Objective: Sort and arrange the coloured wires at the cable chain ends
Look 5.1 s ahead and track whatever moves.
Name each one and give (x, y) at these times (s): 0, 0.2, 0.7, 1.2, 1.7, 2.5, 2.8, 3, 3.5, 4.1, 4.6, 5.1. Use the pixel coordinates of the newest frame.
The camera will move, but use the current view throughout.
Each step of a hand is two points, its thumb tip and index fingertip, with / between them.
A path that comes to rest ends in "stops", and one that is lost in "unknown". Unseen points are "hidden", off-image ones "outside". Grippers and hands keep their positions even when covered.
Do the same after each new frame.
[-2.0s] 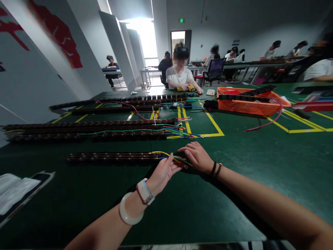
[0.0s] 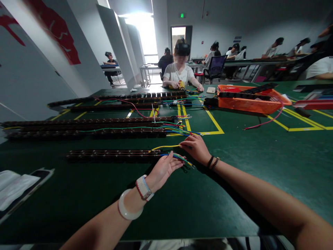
left hand: (175, 151)/(179, 156) (175, 152)/(179, 156) (175, 153)/(180, 156) (175, 153)/(179, 156) (174, 152)/(180, 156) (174, 153)/(181, 157) (174, 152)/(181, 157) (175, 153)/(180, 157) (174, 152)/(180, 156) (183, 158)/(186, 170) stops
right hand: (180, 147)/(180, 146) (180, 146)/(180, 144) (184, 149)/(186, 150) (181, 161)/(187, 161) (182, 153)/(188, 155) (181, 152)/(186, 152) (181, 152)/(185, 152) (182, 154)/(186, 157) (181, 162)/(191, 165) (182, 161)/(187, 164) (179, 158)/(177, 147) (178, 157)/(179, 153)

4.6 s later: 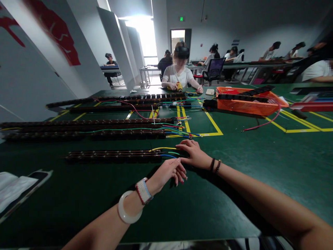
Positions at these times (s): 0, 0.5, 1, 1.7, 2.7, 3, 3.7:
short black cable chain with coloured wires: (115, 156) (115, 156) (115, 156) (132, 142) (127, 142) stops
left hand: (183, 159)/(185, 171) (182, 158)/(184, 171) (181, 158)/(184, 167) (161, 149)/(154, 143) (150, 146)/(139, 140) (152, 145)/(143, 140) (88, 122)/(109, 114)
right hand: (178, 159)/(177, 148) (177, 159)/(178, 155) (177, 159)/(181, 159) (187, 139)/(191, 144) (174, 121)/(175, 116) (172, 116)/(173, 111) (157, 105)/(161, 101)

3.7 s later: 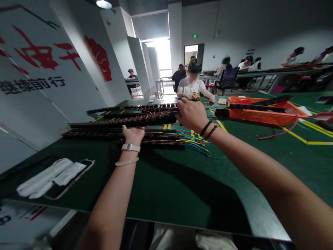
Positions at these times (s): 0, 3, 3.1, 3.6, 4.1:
long black cable chain with coloured wires: (127, 122) (121, 143) (123, 144) (120, 144) (124, 146)
left hand: (124, 125)/(137, 119) (155, 143)/(155, 142) (159, 149)/(159, 150) (203, 168)/(203, 164) (207, 169)/(206, 166)
right hand: (177, 113)/(179, 110) (196, 148)/(197, 147) (196, 150)/(197, 149) (202, 157)/(198, 153) (205, 160)/(198, 156)

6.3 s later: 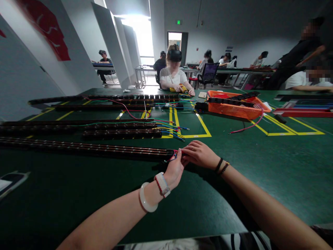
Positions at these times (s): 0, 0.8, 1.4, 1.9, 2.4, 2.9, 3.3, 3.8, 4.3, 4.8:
long black cable chain with coloured wires: (86, 149) (93, 146) (96, 147) (88, 147) (86, 149) (88, 149) (90, 149) (92, 149) (89, 149) (89, 148)
left hand: (183, 149)/(186, 150) (182, 149)/(188, 152) (183, 150)/(189, 152) (182, 149)/(190, 154) (181, 152)/(191, 156) (181, 152)/(190, 155) (182, 152)/(191, 155) (202, 165)/(205, 177) (200, 163)/(206, 173) (189, 154)/(196, 161)
right hand: (185, 159)/(181, 153) (187, 149)/(189, 149) (190, 147)/(189, 148) (191, 151)/(197, 158) (188, 149)/(191, 152) (195, 149)/(202, 155) (193, 155)/(199, 158) (190, 157)/(197, 160) (190, 152)/(195, 151) (184, 157)/(185, 156)

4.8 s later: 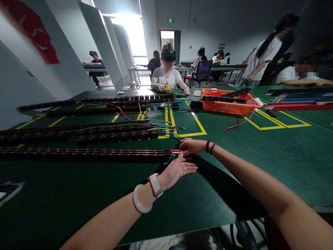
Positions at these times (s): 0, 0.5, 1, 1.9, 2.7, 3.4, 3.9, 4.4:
long black cable chain with coloured wires: (84, 153) (85, 155) (88, 155) (91, 154) stops
left hand: (184, 152)/(192, 159) (180, 152)/(185, 153) (180, 154)/(183, 153) (179, 151)/(187, 154) (179, 151)/(191, 155) (179, 151)/(190, 154) (180, 152)/(191, 158) (181, 153)/(191, 158)
right hand: (181, 156)/(181, 154) (181, 155)/(183, 156) (182, 159)/(180, 157) (188, 155)/(186, 154) (182, 146)/(185, 148) (189, 156)/(197, 156) (185, 152)/(193, 154) (189, 148)/(196, 151)

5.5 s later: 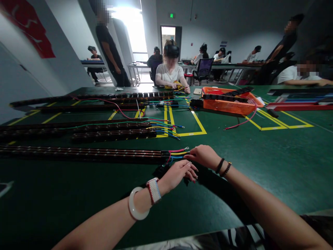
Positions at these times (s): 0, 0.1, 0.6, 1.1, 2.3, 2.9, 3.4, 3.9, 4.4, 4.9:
left hand: (193, 162)/(197, 171) (194, 162)/(198, 171) (193, 162)/(196, 171) (191, 161)/(197, 169) (178, 151)/(187, 154) (177, 151)/(189, 154) stops
right hand: (185, 157)/(194, 160) (185, 156)/(195, 160) (181, 158)/(179, 149) (179, 158)/(182, 155) (184, 160)/(181, 154) (185, 153)/(188, 155) (180, 143)/(181, 146) (188, 150)/(191, 151) (185, 152)/(192, 155) (183, 149)/(189, 151)

